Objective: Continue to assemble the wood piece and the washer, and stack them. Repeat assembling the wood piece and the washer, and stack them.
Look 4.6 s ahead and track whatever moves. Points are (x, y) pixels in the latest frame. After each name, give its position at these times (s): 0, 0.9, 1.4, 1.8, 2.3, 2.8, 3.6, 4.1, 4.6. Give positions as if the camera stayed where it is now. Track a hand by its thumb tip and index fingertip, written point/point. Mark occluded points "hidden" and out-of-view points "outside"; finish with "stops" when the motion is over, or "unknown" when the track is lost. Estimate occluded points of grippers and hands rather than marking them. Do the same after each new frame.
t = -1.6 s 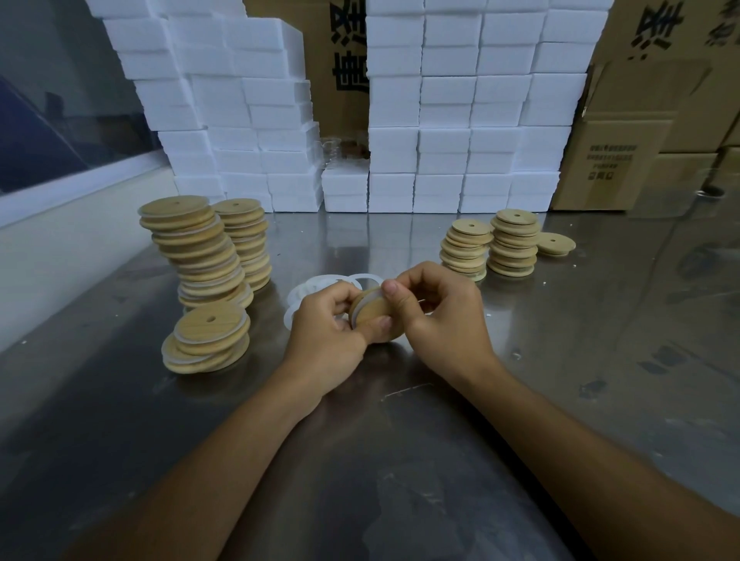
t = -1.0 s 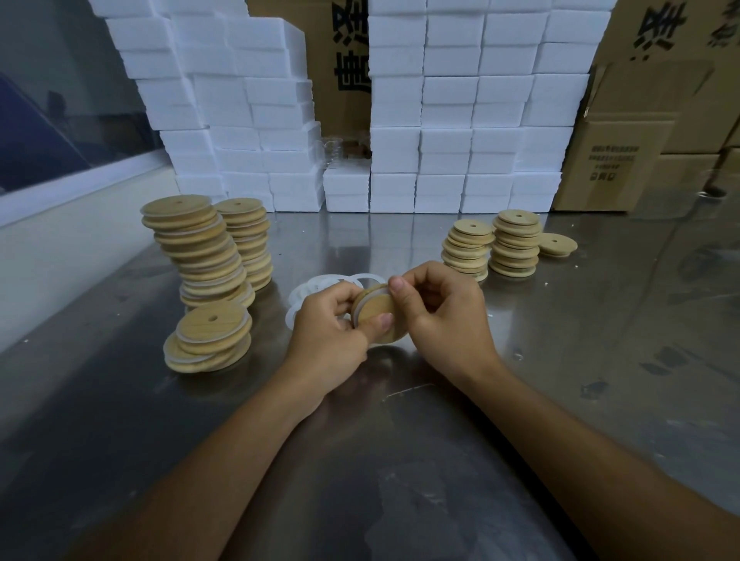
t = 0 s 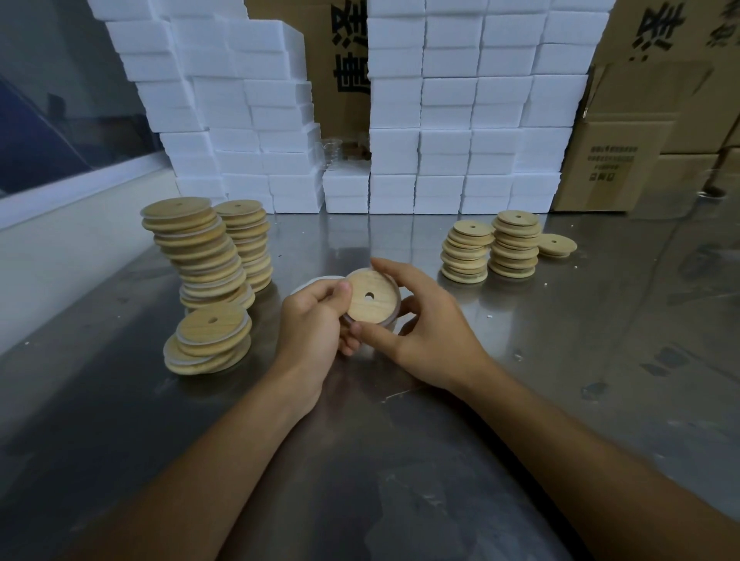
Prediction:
round wooden lid with white ring: (371, 297) (340, 251) (206, 304) (212, 311) stops
round wooden lid: (473, 230) (473, 230) (473, 230) (473, 230) (470, 233) (468, 236) (442, 285) (388, 317) (390, 311)
translucent white washer ring: hidden hidden hidden hidden (372, 320) (370, 318) (380, 314) (381, 298) (388, 297)
left hand: (344, 283)/(362, 293) (328, 281)/(356, 282) unknown
right hand: (350, 326)/(370, 257) (334, 273)/(349, 252) (205, 319)/(223, 310) (272, 280)/(279, 281) (435, 256)/(459, 215) (465, 255)/(469, 231) (419, 277)/(425, 265) (397, 279)/(379, 305) (402, 278)/(397, 290)

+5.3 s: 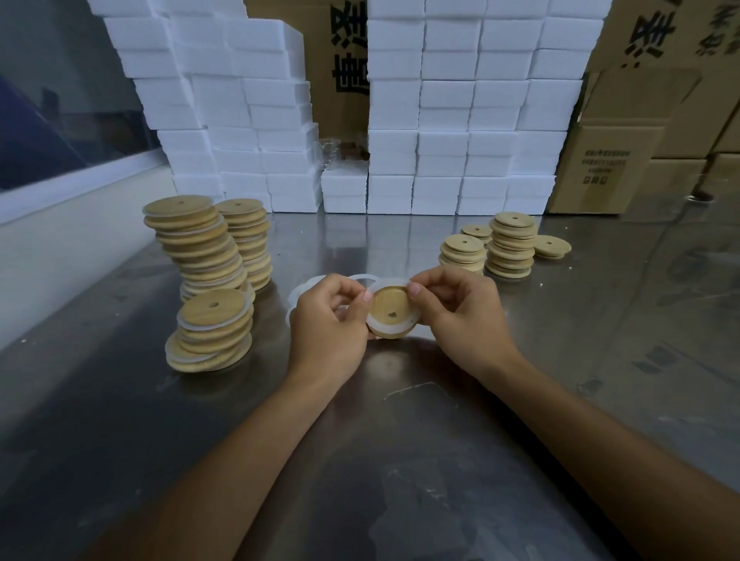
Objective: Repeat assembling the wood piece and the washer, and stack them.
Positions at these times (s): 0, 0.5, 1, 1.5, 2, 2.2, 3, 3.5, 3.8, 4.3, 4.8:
left hand: (366, 293)/(368, 298) (364, 303)/(368, 306) (362, 305)/(362, 311) (363, 312)/(365, 318) (384, 302)/(384, 298) (379, 304)/(377, 302) (369, 308)/(367, 306) (368, 306)/(365, 308) (380, 305)/(375, 303) (385, 301)/(382, 299) (384, 304)/(381, 301)
right hand: (412, 287)/(410, 290) (419, 295)/(418, 299) (417, 302)/(415, 306) (418, 307)/(415, 300) (405, 296)/(392, 294) (399, 296)/(404, 296) (412, 305)/(415, 305) (415, 303)/(414, 306) (420, 298)/(418, 299) (399, 295)/(403, 297) (407, 293)/(409, 298)

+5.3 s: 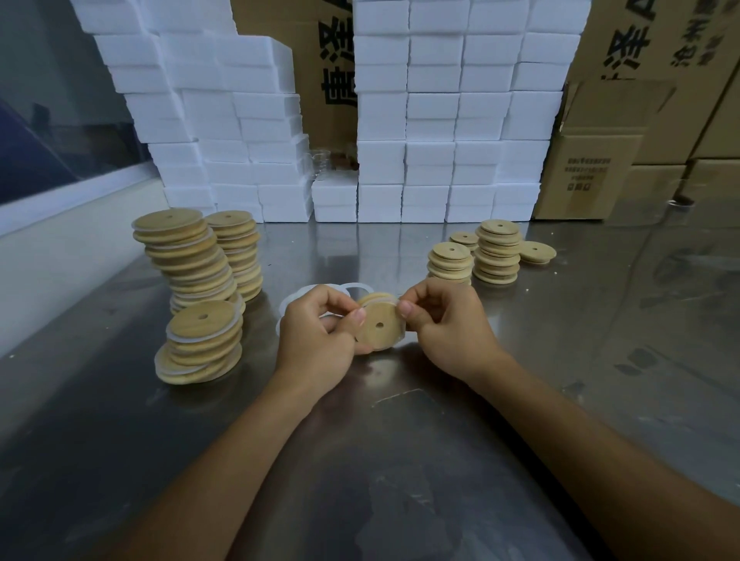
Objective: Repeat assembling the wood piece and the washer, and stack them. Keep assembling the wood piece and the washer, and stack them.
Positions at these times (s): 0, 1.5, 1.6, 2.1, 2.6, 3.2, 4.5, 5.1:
round wooden lid: (379, 322) (372, 317) (371, 316) (391, 313) (377, 307) (378, 309) (203, 306) (203, 306)
translucent white washer ring: (379, 323) (372, 320) (371, 318) (391, 315) (377, 310) (378, 312) (203, 312) (203, 312)
left hand: (357, 311)/(354, 314) (358, 301)/(354, 304) (353, 300)/(350, 303) (362, 308)/(364, 313) (342, 303)/(348, 315) (346, 302)/(350, 310) (316, 301)/(329, 302) (357, 321)/(351, 316)
right hand: (402, 304)/(401, 311) (394, 300)/(394, 303) (392, 304)/(393, 304) (412, 295)/(411, 299) (400, 296)/(402, 306) (405, 296)/(403, 313) (308, 256)/(313, 272) (425, 272)/(447, 257)

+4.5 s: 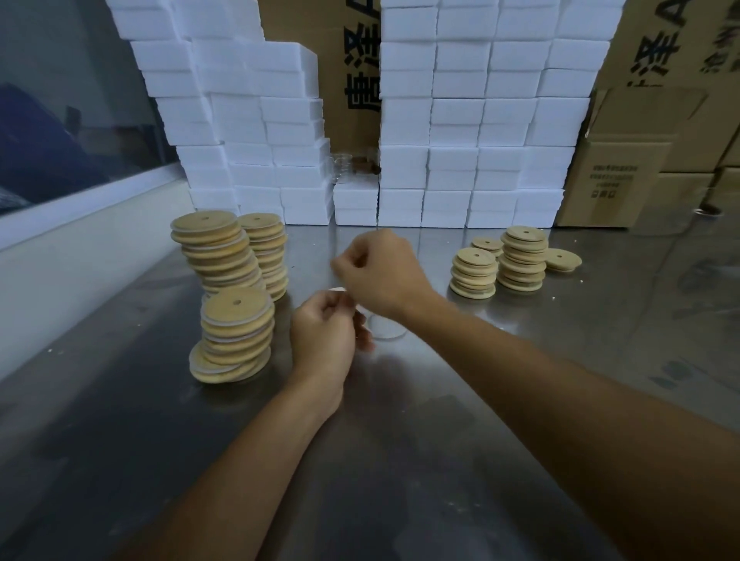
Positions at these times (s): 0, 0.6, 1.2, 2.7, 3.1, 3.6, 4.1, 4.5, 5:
round wooden lid: (475, 257) (475, 261) (469, 284) (403, 325) (402, 325) (402, 325) (403, 326) (398, 321) (406, 319)
translucent white washer ring: (385, 325) (385, 325) (393, 315) (400, 323) (400, 323) (400, 326) (401, 329) (397, 327) (405, 335)
left hand: (344, 305)/(358, 306) (384, 325)/(377, 320) (375, 313)/(380, 328) (389, 307)/(391, 304) (381, 307)/(385, 304) (378, 304)/(384, 306) (386, 301)/(386, 308) (370, 302)/(372, 310) (376, 325)/(378, 334)
right hand: (338, 259)/(342, 275) (450, 278)/(472, 263) (449, 299)/(456, 270) (415, 298)/(415, 302) (415, 302)/(414, 307) (414, 303)/(414, 308) (417, 310)/(416, 313) (417, 310)/(415, 314) (422, 306)/(421, 308)

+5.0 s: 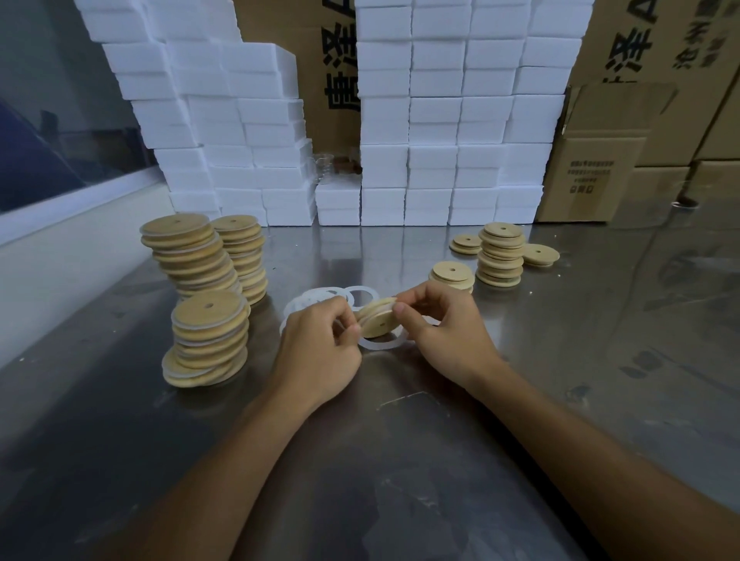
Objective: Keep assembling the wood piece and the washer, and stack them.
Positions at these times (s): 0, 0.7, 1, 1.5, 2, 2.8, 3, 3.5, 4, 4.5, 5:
left hand: (352, 324)/(353, 333) (370, 313)/(365, 316) (365, 317)/(358, 319) (360, 318)/(353, 317) (369, 318)/(360, 315) (372, 321)/(364, 321) (367, 322)/(360, 322) (375, 326)/(368, 318) (375, 319)/(364, 318) (376, 324)/(362, 321) (375, 324)/(368, 317)

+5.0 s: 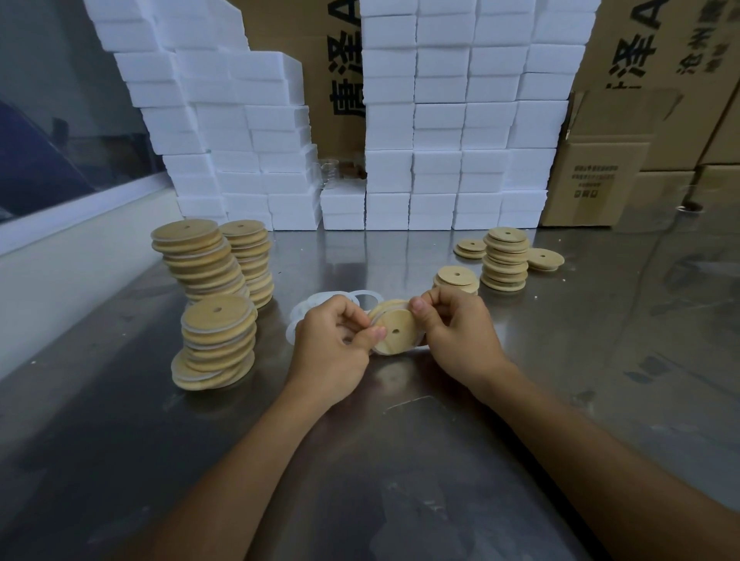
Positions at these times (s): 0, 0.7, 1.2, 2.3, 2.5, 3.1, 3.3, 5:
round wooden lid: (394, 327) (388, 326) (392, 329) (388, 328) (391, 327) (395, 325) (400, 325) (365, 284)
translucent white washer ring: (394, 330) (388, 328) (392, 330) (388, 329) (391, 329) (395, 327) (400, 327) (364, 286)
left hand: (381, 328)/(374, 321) (377, 321)/(374, 316) (377, 322)/(372, 317) (372, 319)/(367, 318) (375, 321)/(370, 322) (378, 321)/(370, 325) (379, 322)/(375, 333) (344, 301)/(357, 311)
right hand: (412, 298)/(413, 312) (395, 303)/(402, 312) (410, 302)/(412, 313) (397, 307)/(401, 312) (402, 305)/(407, 314) (411, 298)/(413, 314) (417, 296)/(418, 313) (357, 295)/(372, 279)

